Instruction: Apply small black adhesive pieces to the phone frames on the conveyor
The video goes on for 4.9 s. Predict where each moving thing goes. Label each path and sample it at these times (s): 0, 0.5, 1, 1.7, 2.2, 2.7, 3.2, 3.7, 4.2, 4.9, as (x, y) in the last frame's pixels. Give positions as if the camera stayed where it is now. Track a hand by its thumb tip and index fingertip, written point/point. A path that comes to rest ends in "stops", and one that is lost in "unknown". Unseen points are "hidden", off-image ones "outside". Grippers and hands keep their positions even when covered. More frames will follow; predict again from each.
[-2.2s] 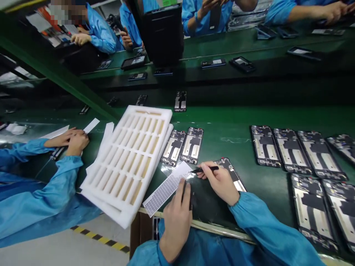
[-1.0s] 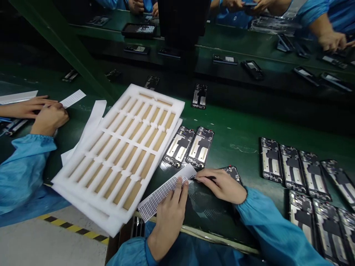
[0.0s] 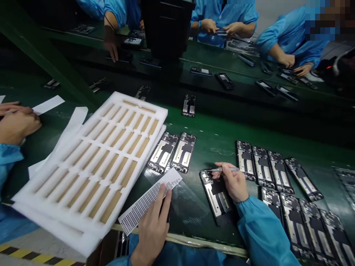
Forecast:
black tweezers: (223, 170) (222, 172) (264, 176) hidden hidden (230, 184) (201, 195) (193, 212) (194, 220) (209, 229)
black and silver phone frame: (217, 196) (217, 196) (216, 192) (226, 147) (259, 131) stops
black and silver phone frame: (189, 105) (189, 105) (189, 105) (189, 105) (204, 145) (219, 185) stops
small black plastic cover: hidden hidden hidden (158, 207) hidden hidden hidden hidden hidden (157, 237)
left hand: (159, 213)/(171, 192) (215, 234)/(227, 224) (211, 232)/(219, 223) (162, 205)/(165, 198) unknown
right hand: (223, 164)/(214, 164) (222, 167)/(214, 170) (277, 174)/(260, 163) (228, 153)/(229, 160) unknown

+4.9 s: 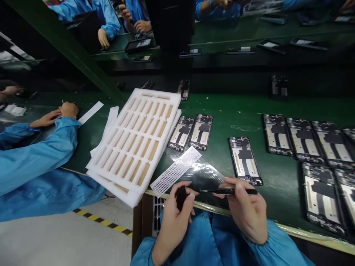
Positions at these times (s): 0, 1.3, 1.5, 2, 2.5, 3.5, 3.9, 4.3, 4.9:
black tweezers: (229, 191) (222, 168) (216, 171) (216, 173) (215, 170) (235, 182) (232, 181) (236, 174) (223, 144)
small black plastic cover: (181, 197) (185, 192) (185, 191) (184, 189) (184, 187) (203, 187) (201, 188) (195, 184) hidden
left hand: (189, 196)/(192, 186) (181, 191)/(185, 177) (181, 194)/(191, 178) (182, 197)/(194, 177) (189, 185)/(191, 176) (210, 190)/(214, 183) (204, 188)/(212, 185) (197, 181)/(204, 176) (176, 182)/(183, 169)
right hand: (234, 185)/(218, 179) (224, 164)/(216, 165) (215, 168)/(209, 170) (215, 169)/(209, 172) (218, 166)/(210, 171) (235, 175)/(223, 182) (234, 173)/(222, 182) (245, 164)/(231, 171) (221, 138)/(217, 143)

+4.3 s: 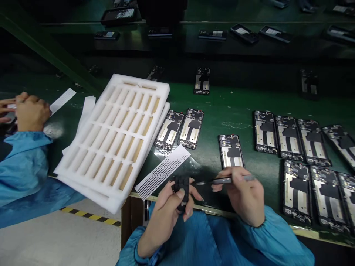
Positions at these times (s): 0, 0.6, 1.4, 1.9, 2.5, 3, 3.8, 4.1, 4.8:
black tweezers: (225, 180) (213, 144) (186, 158) (185, 159) (182, 159) (225, 150) (248, 144) (197, 159) (208, 154)
small black plastic cover: (181, 191) hidden hidden hidden hidden (169, 175) (166, 176) (170, 179) (163, 180)
left hand: (184, 188)/(191, 181) (163, 184)/(170, 170) (163, 182)/(170, 165) (162, 182)/(171, 166) (162, 178)/(167, 162) (163, 178)/(167, 162) (163, 179)/(166, 163) (164, 181)/(169, 163) (160, 185)/(162, 168)
right hand: (235, 170)/(220, 176) (212, 138)/(207, 144) (187, 157)/(181, 158) (182, 159)/(177, 162) (182, 157)/(174, 159) (225, 145)/(214, 146) (249, 140)/(239, 140) (196, 156)/(189, 158) (212, 149)/(204, 151)

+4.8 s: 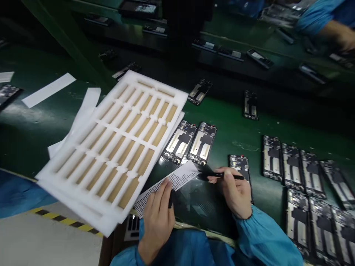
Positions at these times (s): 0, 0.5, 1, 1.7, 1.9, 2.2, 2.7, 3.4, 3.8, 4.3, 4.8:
black tweezers: (223, 175) (257, 166) (256, 167) (257, 167) (258, 165) (266, 161) (268, 161) (272, 161) stops
small black plastic cover: (171, 198) hidden hidden hidden hidden (242, 176) (259, 199) (245, 201) (242, 202) (238, 205) (231, 193)
left hand: (166, 203)/(172, 185) (218, 184)/(231, 168) (216, 174)/(228, 159) (215, 174)/(228, 159) (220, 171)/(230, 158) (248, 179)/(250, 177) (260, 196)/(268, 199) (232, 203)/(248, 194) (234, 202)/(245, 195) (230, 206)/(244, 193) (246, 188)/(241, 194)
right hand: (228, 171)/(217, 170) (259, 164)/(248, 162) (255, 165)/(247, 161) (254, 165)/(246, 162) (260, 161)/(248, 161) (277, 157)/(259, 156) (286, 159)/(260, 156) (290, 157)/(263, 154) stops

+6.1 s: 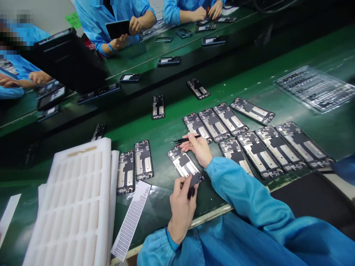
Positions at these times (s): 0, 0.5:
small black plastic cover: (191, 191) (177, 189)
left hand: (194, 185)/(194, 176) (176, 182)/(188, 186)

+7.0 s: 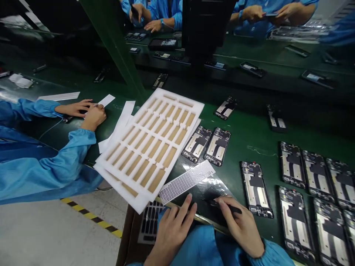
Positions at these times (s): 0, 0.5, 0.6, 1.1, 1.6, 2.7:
black tweezers: (226, 206) (245, 216) (252, 219) (243, 214) (253, 195) (247, 205)
small black plastic cover: (195, 205) (202, 213) (197, 207) (205, 207) (193, 198) (206, 196)
left hand: (186, 214)/(195, 204) (197, 214)/(206, 204) (200, 208)/(206, 199) (210, 210)/(218, 204) (196, 202)/(201, 190) (210, 199)/(212, 192)
right hand: (221, 203)/(215, 202) (247, 209)/(230, 209) (252, 214)/(234, 211) (245, 208)/(231, 208) (254, 192)/(240, 193) (250, 199)/(237, 200)

